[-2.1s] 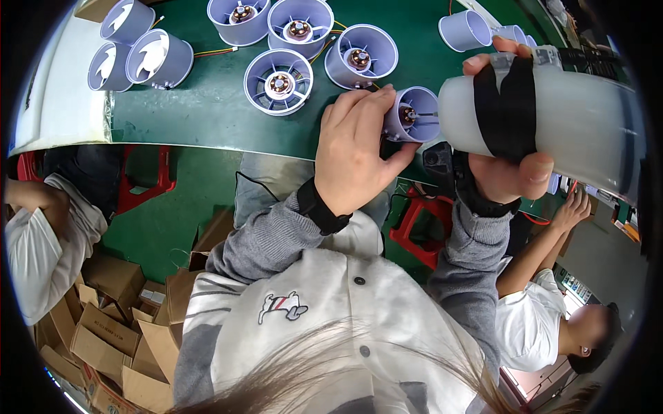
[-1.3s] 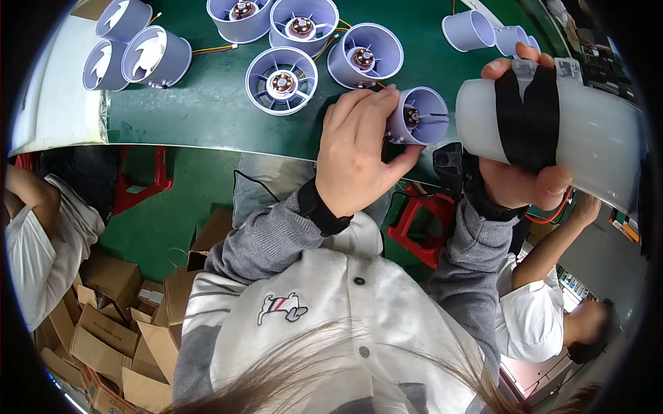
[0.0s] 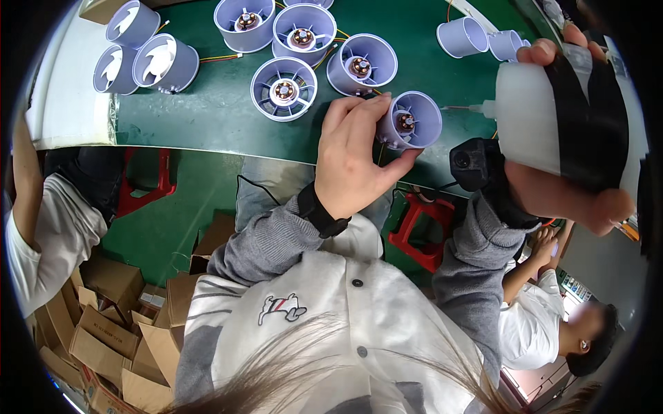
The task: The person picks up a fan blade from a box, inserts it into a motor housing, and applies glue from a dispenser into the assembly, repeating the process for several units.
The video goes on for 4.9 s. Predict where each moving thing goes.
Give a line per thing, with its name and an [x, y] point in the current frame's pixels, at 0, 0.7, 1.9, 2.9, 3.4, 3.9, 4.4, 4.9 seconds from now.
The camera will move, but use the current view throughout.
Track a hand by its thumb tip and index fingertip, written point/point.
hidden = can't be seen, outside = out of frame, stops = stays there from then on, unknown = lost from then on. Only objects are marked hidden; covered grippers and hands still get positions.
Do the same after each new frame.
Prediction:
translucent glue dispenser with black tape: [568, 122] [606, 148] [586, 182] [499, 145] [503, 146] [507, 148] [511, 150] [578, 111]
lavender motor housing: [410, 121] [391, 68] stops
lavender motor housing: [462, 37] [462, 37] [392, 144] [394, 142] [393, 141] [393, 140] [393, 139] [376, 103]
left hand: [403, 148]/[390, 98] [401, 113]/[389, 75] [392, 164]/[389, 113] [389, 163]/[391, 110] unknown

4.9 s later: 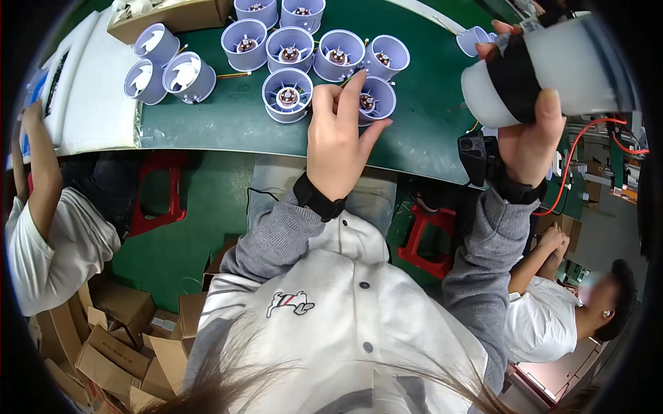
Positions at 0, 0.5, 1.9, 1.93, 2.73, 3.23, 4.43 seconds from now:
lavender motor housing: [373, 100] [407, 114] stops
lavender motor housing: [287, 95] [287, 95] [287, 95] [287, 95] [287, 95] [287, 95] [325, 129]
white fan blade: hidden hidden [337, 194] [336, 197] [367, 175] [392, 172] [308, 131]
left hand: [384, 125]/[364, 77] [289, 146]/[261, 128] [341, 214]/[310, 171] [339, 214]/[309, 167] [363, 197]/[356, 151] [346, 171]/[310, 115] [333, 149]/[299, 109]
right hand: [558, 97]/[520, 30] [552, 24]/outside [351, 222]/[342, 171] [349, 220]/[340, 168] [385, 172]/[353, 145] [410, 174]/[376, 143] [332, 137]/[315, 120]

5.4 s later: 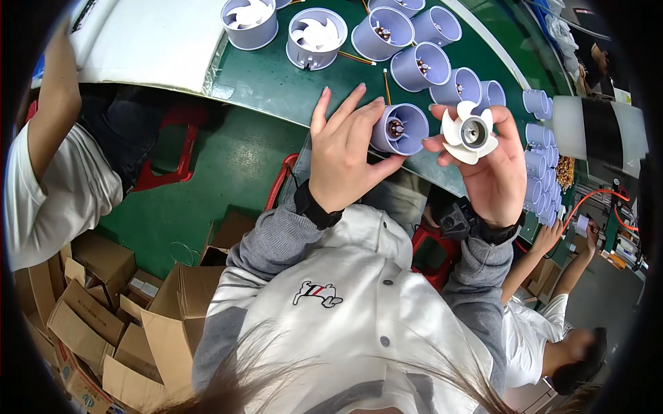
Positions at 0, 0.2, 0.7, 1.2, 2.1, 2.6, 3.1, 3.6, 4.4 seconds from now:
lavender motor housing: [472, 136] [472, 136] [472, 136] [472, 136] [472, 136] [472, 136] [428, 137] [380, 112] [386, 99]
lavender motor housing: [398, 129] [400, 129] [398, 129] [395, 130] [398, 131] [379, 116] [301, 63] stops
white fan blade: [469, 132] [468, 133] [431, 132] [400, 128] [400, 131] [379, 115] [300, 61] stops
right hand: [488, 138]/[474, 104] [488, 141]/[466, 106] [442, 150]/[447, 110] [420, 147]/[411, 126] [396, 165]/[401, 133] [451, 160]/[479, 130] [428, 159]/[455, 114] outside [353, 44]/outside

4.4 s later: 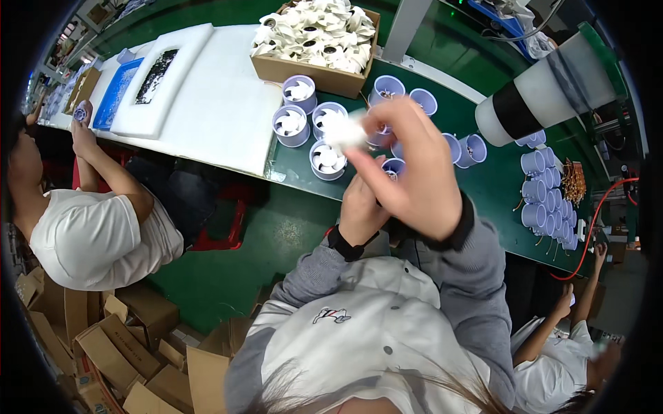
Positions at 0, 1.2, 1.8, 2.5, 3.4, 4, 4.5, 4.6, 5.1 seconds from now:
lavender motor housing: [393, 171] [394, 181] [394, 181] [391, 181] [363, 168] [343, 159] stops
lavender motor housing: [380, 123] [380, 123] [380, 123] [380, 123] [384, 124] [407, 171] hidden hidden hidden
lavender motor housing: [410, 142] [410, 142] [410, 142] [410, 142] [407, 142] [466, 177] [474, 169] stops
white fan blade: [343, 130] [420, 187] [393, 179] [391, 180] [363, 167] [343, 158] stops
left hand: [395, 198]/[384, 163] [402, 198]/[388, 159] [402, 200]/[390, 159] [397, 203]/[379, 159] [381, 142]/[374, 99] [413, 188]/[412, 143] [406, 196]/[393, 158] [408, 196]/[394, 161] [401, 193]/[391, 171]
right hand: [352, 146]/[364, 115] [432, 197]/[425, 183] [404, 192]/[399, 179] [407, 203]/[399, 180] [414, 157]/[405, 131] [452, 185]/[449, 159] [286, 29]/[276, 24] [274, 34]/[261, 30] [280, 32]/[270, 30]

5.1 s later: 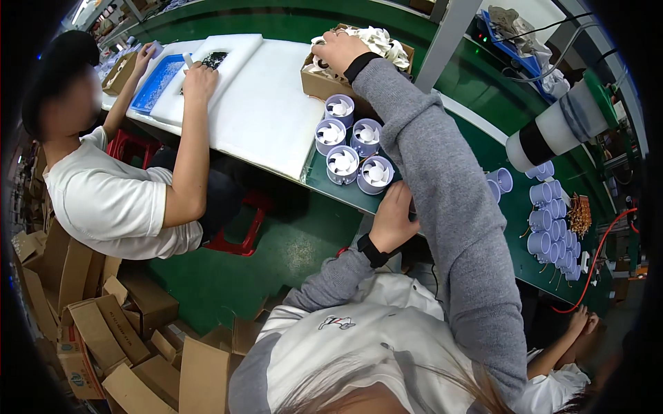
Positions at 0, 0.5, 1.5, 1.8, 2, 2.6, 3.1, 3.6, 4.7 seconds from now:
lavender motor housing: hidden hidden [417, 201] [418, 202] [420, 203] [421, 204] [420, 205] [419, 207] [404, 175]
white fan blade: hidden [405, 186] [468, 225] [468, 235] [450, 225] [423, 204] [422, 207] [419, 209] hidden
left hand: [420, 214]/[414, 192] [424, 213]/[417, 178] [418, 216]/[414, 178] [420, 219]/[416, 180] [421, 220]/[417, 180] [423, 221]/[422, 181] [423, 223]/[422, 182] [421, 225]/[418, 184] [406, 201]/[406, 177]
right hand: [327, 55]/[317, 52] [410, 198]/[408, 170] [475, 235]/[471, 221] [473, 239]/[469, 223] [457, 234]/[455, 213] [434, 212]/[430, 196] [428, 229]/[427, 202] [428, 234]/[426, 201] [359, 69]/[350, 65]

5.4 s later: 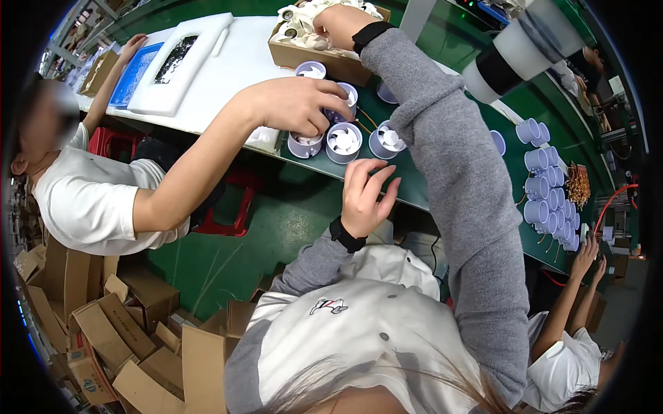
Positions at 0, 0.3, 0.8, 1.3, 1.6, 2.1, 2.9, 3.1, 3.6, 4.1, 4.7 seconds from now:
lavender motor housing: [386, 92] [386, 92] [386, 92] [391, 84] [409, 54] [427, 183] [417, 181] [417, 182] [418, 182] [403, 168] [308, 96]
white fan blade: hidden hidden [384, 134] [466, 223] [470, 227] [458, 198] [428, 178] [422, 178] [420, 180] [405, 165] [306, 92]
left hand: [392, 181]/[391, 168] [395, 182]/[394, 170] [387, 174]/[385, 166] [382, 77]/[390, 59] [406, 66]/[406, 33] [426, 201]/[435, 162] [419, 200]/[420, 160] [419, 200]/[421, 160] [419, 206]/[420, 160] [405, 185]/[397, 146] [414, 121]/[413, 76]
right hand: [323, 32]/[318, 31] [329, 45]/[323, 44] [409, 138]/[407, 128] [466, 230]/[467, 217] [464, 236]/[474, 221] [460, 206]/[467, 189] [438, 190]/[433, 173] [434, 191]/[430, 177] [424, 205]/[427, 184] [420, 206]/[420, 180] [441, 232]/[440, 212]

